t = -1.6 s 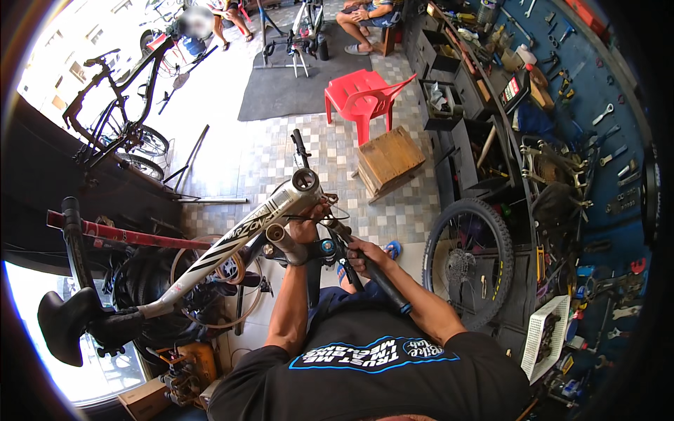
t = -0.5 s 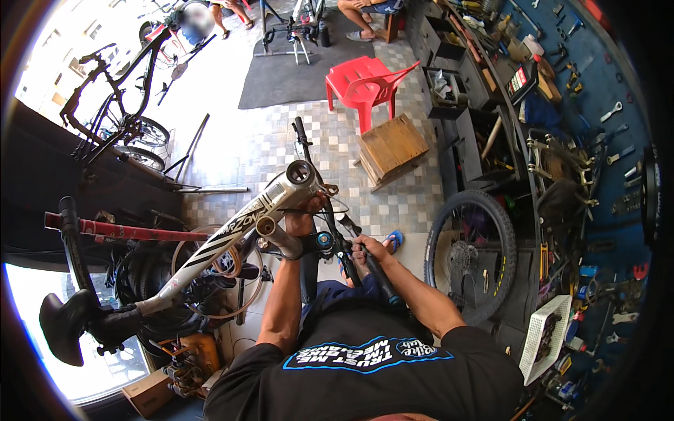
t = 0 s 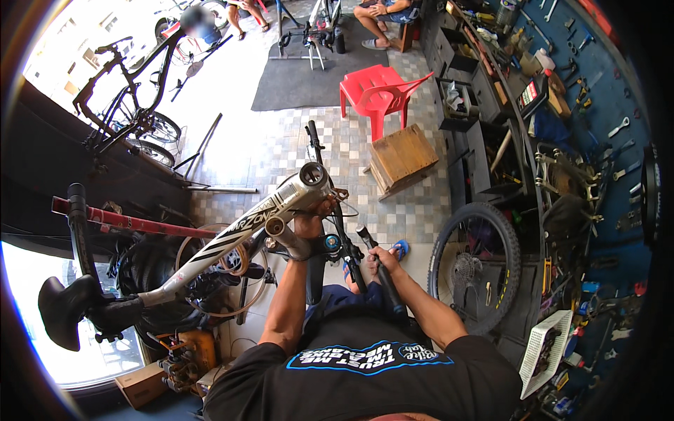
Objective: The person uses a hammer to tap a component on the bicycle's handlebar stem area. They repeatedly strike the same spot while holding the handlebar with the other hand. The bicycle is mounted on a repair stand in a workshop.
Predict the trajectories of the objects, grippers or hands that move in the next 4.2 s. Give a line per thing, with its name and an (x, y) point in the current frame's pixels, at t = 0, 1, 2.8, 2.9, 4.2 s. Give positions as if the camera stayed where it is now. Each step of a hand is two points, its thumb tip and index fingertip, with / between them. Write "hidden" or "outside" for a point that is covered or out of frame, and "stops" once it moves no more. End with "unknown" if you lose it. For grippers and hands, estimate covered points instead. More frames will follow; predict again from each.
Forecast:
right hand: (368, 249)/(374, 257) (359, 246)/(353, 237) (376, 252)/(382, 260) (375, 250)/(380, 258) (362, 244)/(366, 251)

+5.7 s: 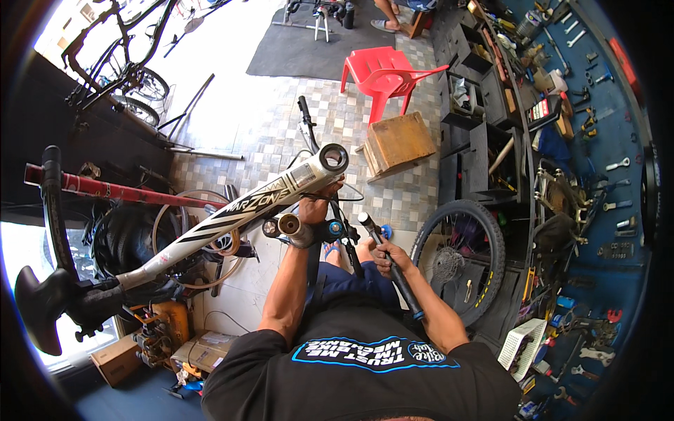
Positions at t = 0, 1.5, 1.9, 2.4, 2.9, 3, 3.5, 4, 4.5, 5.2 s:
ball-peen hammer with black handle: (392, 265) (389, 267) (393, 264) (410, 261) (426, 218) (430, 210) (453, 152) (393, 233) (376, 206) (351, 110)
thin metal punch rod: hidden hidden hidden hidden hidden hidden (321, 226) (324, 295) (315, 273) (324, 138)
black suspension fork with silver steerer tube: (303, 233) (299, 233) (301, 233) (300, 237) (303, 245) (304, 248) (337, 295) (380, 323) (385, 300) (367, 260)
left hand: (337, 187)/(340, 180) (326, 185)/(329, 179) (325, 188)/(330, 179) (321, 197)/(326, 191) (324, 206)/(329, 199) (324, 208)/(329, 204) (342, 249)/(342, 247) (331, 290)/(322, 270) (332, 257)/(318, 233) (325, 213)/(316, 208)
right hand: (379, 246)/(378, 244) (373, 247)/(367, 235) (379, 246)/(374, 236) (395, 238)/(393, 233) (414, 198)/(411, 193) (415, 192)/(415, 190) (429, 154)/(431, 152) (383, 258)/(370, 248) (374, 223)/(361, 216) (325, 110)/(328, 115)

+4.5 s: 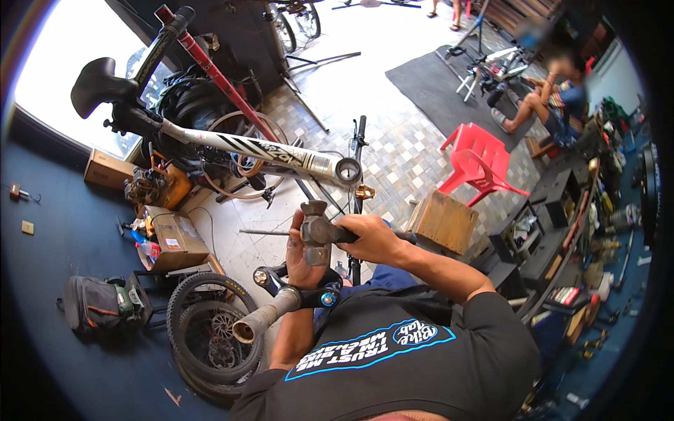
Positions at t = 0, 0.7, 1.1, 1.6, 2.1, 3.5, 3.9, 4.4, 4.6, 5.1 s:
ball-peen hammer with black handle: (353, 234) (416, 161) (385, 187) (376, 197) (377, 194) (376, 181) (395, 178) (396, 169) (398, 171) (398, 158)
thin metal punch rod: (272, 233) (379, 164) (357, 190) (351, 201) (349, 187) (347, 179) stops
black suspension fork with silver steerer tube: (293, 297) (313, 262) (312, 259) (307, 259) (311, 239) (314, 220) (311, 223) (315, 217) (315, 219) (314, 222)
left hand: (291, 234)/(301, 213) (322, 208)/(322, 201) (329, 210)/(330, 204) (329, 218)/(331, 209) (335, 196)/(340, 196) (339, 174)/(347, 171) (339, 180)/(350, 181) (339, 174)/(350, 180) (345, 177)/(351, 185) (345, 175)/(350, 187)
right hand: (340, 242)/(336, 229) (398, 144)/(397, 150) (363, 174)/(365, 180) (357, 181)/(356, 190) (354, 176)/(356, 185) (348, 168)/(345, 179) (369, 165)/(365, 159) (374, 153)/(370, 166) (372, 164)/(367, 158) (376, 153)/(374, 150)

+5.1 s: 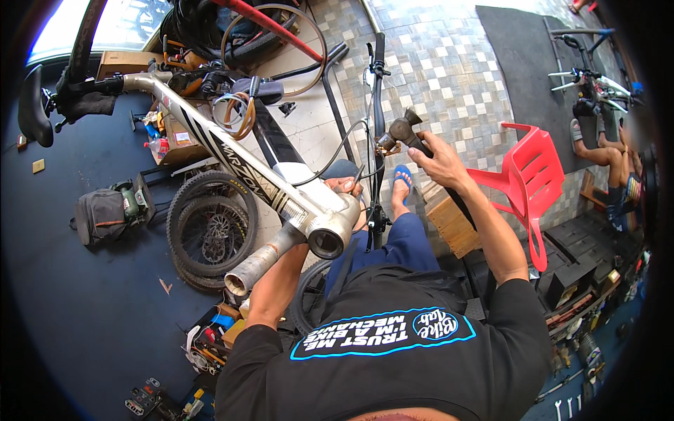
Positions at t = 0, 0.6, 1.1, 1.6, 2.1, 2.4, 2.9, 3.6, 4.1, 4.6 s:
ball-peen hammer with black handle: (437, 168) (419, 178) (433, 165) (425, 178) (441, 179) (410, 193) (411, 180) (415, 178) (425, 179) (429, 180)
black suspension fork with silver steerer tube: (291, 234) (287, 239) (288, 243) (286, 246) (284, 249) (278, 246) (281, 248) (281, 252) (284, 244) (286, 238)
left hand: (352, 179)/(354, 194) (352, 181)/(352, 196) (352, 183)/(351, 199) (351, 188)/(353, 204) (351, 187)/(349, 200) (346, 190)/(344, 201) (344, 189)/(344, 202) (353, 191)/(349, 207) (358, 190)/(355, 210) (354, 186)/(357, 204)
right hand: (411, 150)/(414, 137) (393, 153)/(386, 162) (408, 130)/(402, 129) (398, 152)/(387, 149) (416, 139)/(407, 137) (391, 175)/(376, 177) (387, 156)/(373, 153) (389, 158)/(378, 155) (401, 152)/(391, 144) (408, 150)/(399, 143)

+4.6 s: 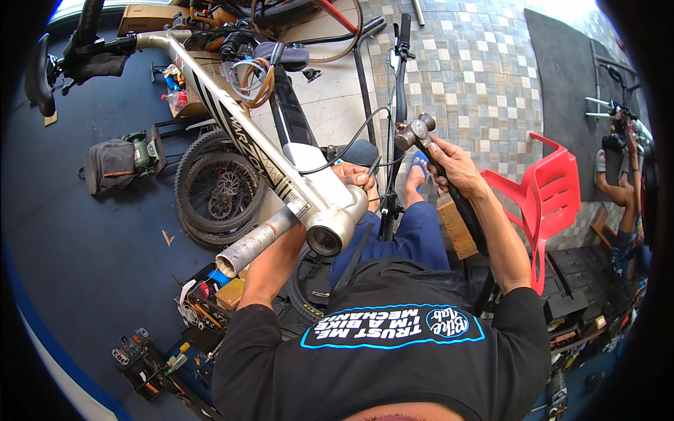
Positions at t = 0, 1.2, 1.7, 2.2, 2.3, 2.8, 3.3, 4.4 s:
ball-peen hammer with black handle: (448, 181) (442, 185) (436, 183) (453, 176) (440, 185) (434, 182) (428, 182) (433, 194)
thin metal punch rod: (372, 169) (369, 172) (368, 171) (368, 169) (367, 173) (365, 176) (364, 176) (367, 183)
black suspension fork with silver steerer tube: (288, 217) (282, 221) (280, 226) (280, 220) (278, 228) (275, 230) (273, 228) (276, 235)
left hand: (368, 175)/(368, 193) (362, 176)/(357, 191) (361, 177)/(358, 190) (361, 176)/(355, 189) (357, 179)/(352, 191) (360, 181)/(355, 195) (358, 178)/(355, 195) (363, 190)/(354, 206)
right hand: (432, 145)/(423, 135) (425, 154)/(415, 145) (414, 150)/(401, 143) (440, 130)/(433, 126) (422, 145)/(411, 141) (412, 152)/(399, 143) (409, 156)/(395, 146) (410, 167)/(396, 158)

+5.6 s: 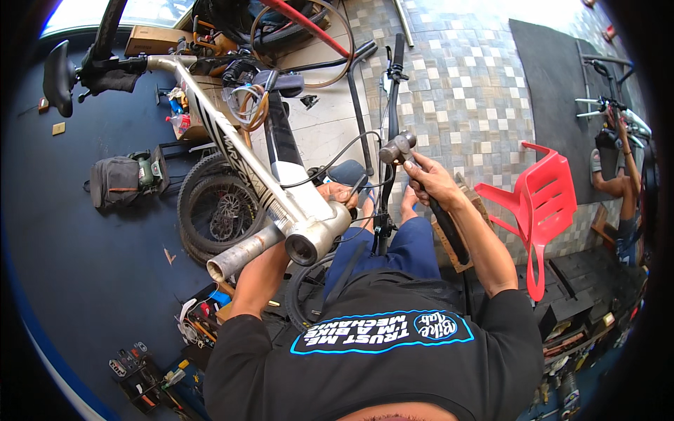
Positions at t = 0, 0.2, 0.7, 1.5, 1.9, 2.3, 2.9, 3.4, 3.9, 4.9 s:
ball-peen hammer with black handle: (430, 195) (410, 190) (384, 205) (384, 214) (407, 213) (418, 200) (407, 191) (417, 241) (349, 302) (294, 264)
thin metal punch rod: (357, 186) (357, 189) (360, 186) (381, 188) (410, 174) (401, 165) (372, 168) (427, 187) (384, 267) (334, 242)
black suspension fork with silver steerer tube: (274, 233) (275, 230) (289, 202) (297, 195) (292, 192) (284, 209) (286, 223) (270, 193) (232, 207) (251, 191)
left hand: (348, 194)/(344, 208) (345, 195)/(343, 208) (345, 177)/(353, 186) (345, 185)/(365, 186) (340, 193)/(352, 185) (330, 186)/(341, 178) (329, 196)/(341, 179) (322, 193)/(323, 189) (256, 186)/(273, 205) (305, 192)/(314, 196)
right hand: (406, 166)/(399, 159) (382, 177)/(381, 166) (369, 173)/(366, 171) (402, 176)/(399, 175) (423, 181)/(425, 179) (421, 162)/(423, 159) (391, 156)/(392, 152) (446, 215)/(444, 215) (378, 301)/(376, 298) (324, 270)/(319, 265)

